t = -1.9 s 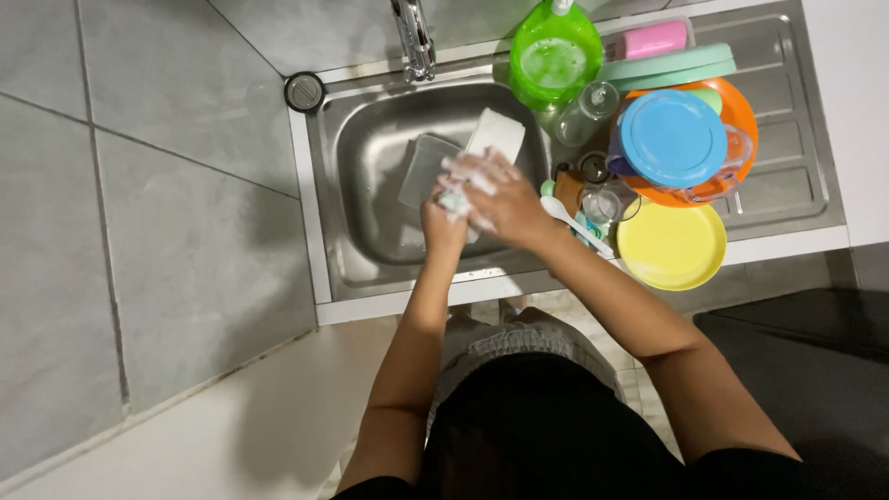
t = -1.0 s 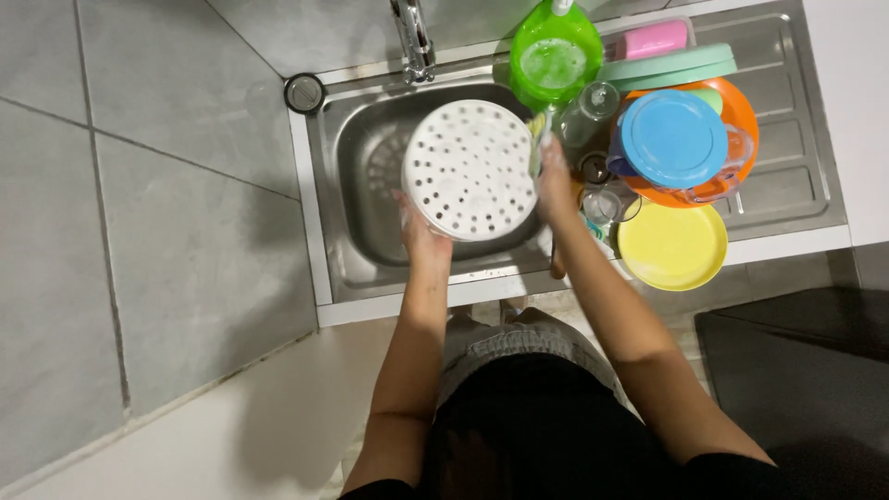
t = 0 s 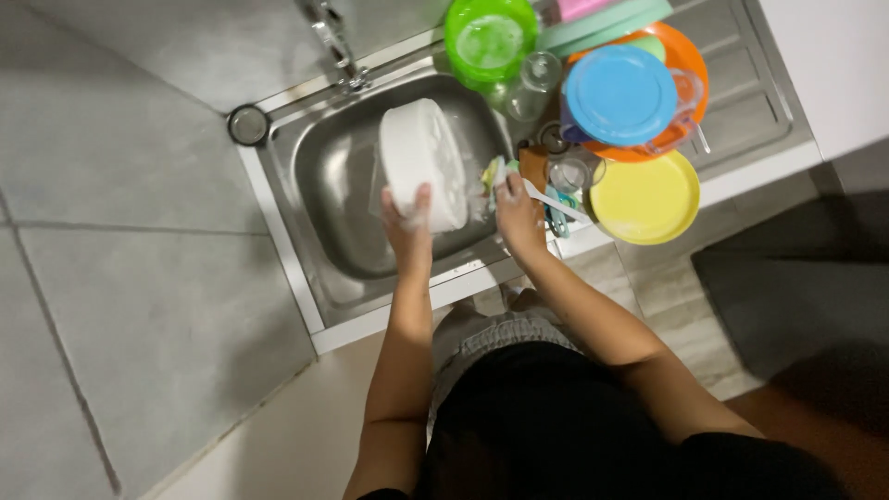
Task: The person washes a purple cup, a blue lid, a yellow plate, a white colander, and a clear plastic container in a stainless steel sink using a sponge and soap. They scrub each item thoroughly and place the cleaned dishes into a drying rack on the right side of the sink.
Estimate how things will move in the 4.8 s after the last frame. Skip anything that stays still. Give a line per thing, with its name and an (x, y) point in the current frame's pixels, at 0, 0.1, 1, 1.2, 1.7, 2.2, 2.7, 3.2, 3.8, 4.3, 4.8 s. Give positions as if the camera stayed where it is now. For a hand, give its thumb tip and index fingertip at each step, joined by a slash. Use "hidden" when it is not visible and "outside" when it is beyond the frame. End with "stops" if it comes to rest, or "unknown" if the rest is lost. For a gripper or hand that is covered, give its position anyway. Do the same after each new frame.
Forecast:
white perforated colander: (422, 164) (444, 164) (498, 177) (433, 191) (343, 220) (364, 219) (374, 195) (388, 194) stops
yellow-green sponge: (493, 178) (500, 173) (534, 238) (489, 245) (454, 184) (455, 167) (466, 202) (464, 216) (481, 48) (482, 35) (431, 167)
clear plastic container: (385, 187) (385, 187) (385, 187) (391, 185) (403, 180) (400, 171) (419, 155) (409, 172) (412, 159) (395, 118) (431, 151)
left hand: (419, 186)/(406, 185) (456, 193)/(440, 191) (458, 223)/(440, 203) (418, 228)/(387, 215) (361, 261)/(301, 267) (370, 254)/(334, 263) (377, 229)/(347, 239) (414, 183)/(379, 178) (444, 210)/(444, 202) (442, 196)/(439, 186) (441, 198)/(443, 187)
right hand: (497, 182)/(493, 171) (510, 174)/(500, 168) (534, 214)/(524, 204) (483, 223)/(476, 217) (444, 192)/(446, 175) (444, 178)/(449, 169) (476, 205)/(462, 191) (473, 220)/(456, 208) (465, 58)/(484, 29) (481, 39)/(485, 27) (436, 172)/(425, 144)

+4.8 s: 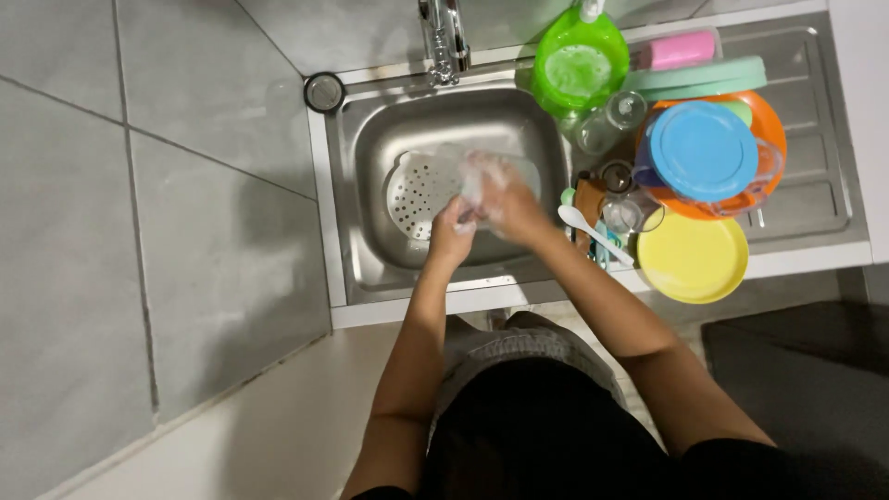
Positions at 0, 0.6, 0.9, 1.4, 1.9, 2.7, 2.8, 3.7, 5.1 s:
yellow-green sponge: (474, 185) (493, 162) (496, 177) (560, 160) (500, 206) (483, 190) (475, 197) hidden (492, 170)
clear plastic container: (486, 183) (517, 214) (509, 187) (463, 190) (391, 218) (409, 205) (422, 202) (497, 205) (509, 196)
white plastic spoon: (592, 232) (604, 242) (569, 231) (517, 214) (483, 217) hidden hidden hidden hidden
left hand: (474, 216)/(479, 205) (502, 242)/(501, 221) (493, 225)/(489, 205) (443, 208)/(444, 203) (394, 241)/(390, 225) (394, 226)/(406, 205) (411, 217)/(425, 198) (487, 230)/(485, 220) (497, 235)/(501, 220)
right hand: (478, 191)/(473, 161) (487, 170)/(485, 162) (483, 186)/(490, 164) (552, 166)/(561, 161) (514, 225)/(509, 206) (476, 199)/(487, 182) (471, 210)/(474, 185) (462, 190)/(452, 175) (499, 155)/(500, 154)

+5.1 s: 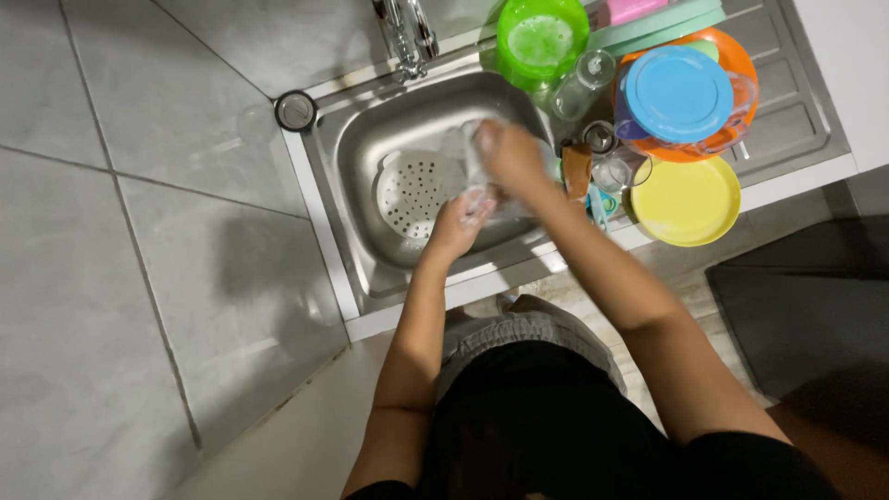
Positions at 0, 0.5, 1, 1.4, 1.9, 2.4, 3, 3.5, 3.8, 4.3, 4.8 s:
yellow-green sponge: (475, 146) (495, 143) (487, 136) (505, 138) (504, 139) (490, 132) (467, 148) (464, 141) (444, 191) (439, 172) (469, 154)
clear plastic container: (495, 167) (458, 157) (474, 180) (472, 176) (472, 179) (471, 168) (497, 204) (493, 196) (498, 185) (475, 167) (454, 164)
left hand: (491, 209)/(492, 195) (453, 181)/(453, 168) (448, 199)/(449, 189) (431, 195)/(435, 185) (428, 193)/(440, 180) (460, 189)/(476, 182) (483, 225)/(485, 199) (483, 224)/(484, 216) (477, 212)/(476, 209) (460, 201)/(458, 198) (436, 184)/(438, 176)
right hand: (479, 129)/(481, 130) (494, 153)/(493, 135) (491, 146)/(482, 130) (514, 142)/(506, 122) (519, 129)/(501, 124) (487, 141)/(486, 119) (473, 137)/(464, 149) (472, 146)/(467, 145) (440, 191)/(441, 185) (441, 180)/(425, 154) (467, 162)/(466, 133)

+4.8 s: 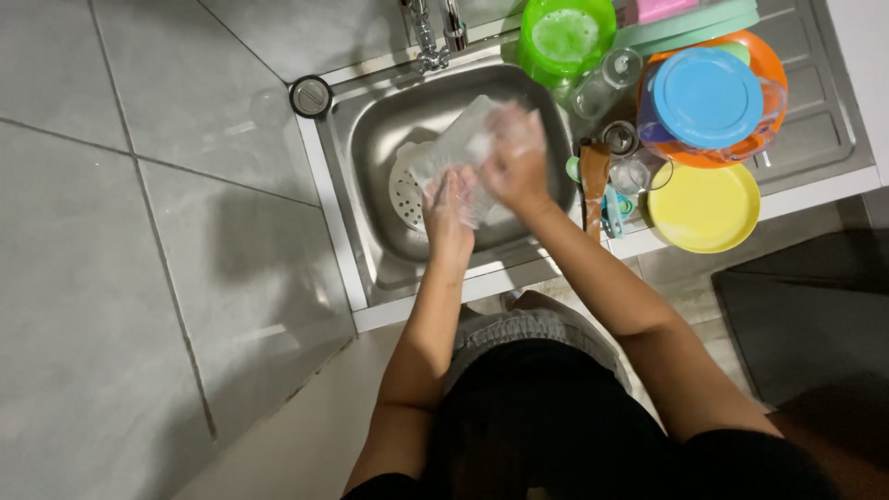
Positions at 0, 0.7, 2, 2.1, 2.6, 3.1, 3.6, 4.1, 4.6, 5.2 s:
yellow-green sponge: (485, 146) (525, 181) (493, 177) (511, 179) (525, 178) (509, 147) (493, 161) (516, 134) (506, 211) (517, 149)
clear plastic container: (468, 156) (505, 135) (531, 151) (528, 137) (530, 139) (537, 142) (535, 147) (543, 153) (497, 157) (527, 142)
left hand: (450, 175)/(451, 167) (463, 168)/(478, 159) (506, 185)/(502, 164) (505, 170)/(493, 143) (503, 172)/(479, 134) (507, 179)/(514, 164) (510, 178)/(520, 180) (531, 188)/(523, 182) (467, 163)/(462, 155) (493, 185)/(472, 145)
right hand: (483, 154)/(482, 125) (551, 162)/(522, 157) (498, 169)/(488, 199) (502, 195)/(498, 169) (539, 191)/(515, 171) (505, 145)/(515, 131) (495, 173)/(497, 149) (497, 153)/(524, 129) (530, 203)/(520, 201) (513, 161)/(516, 153)

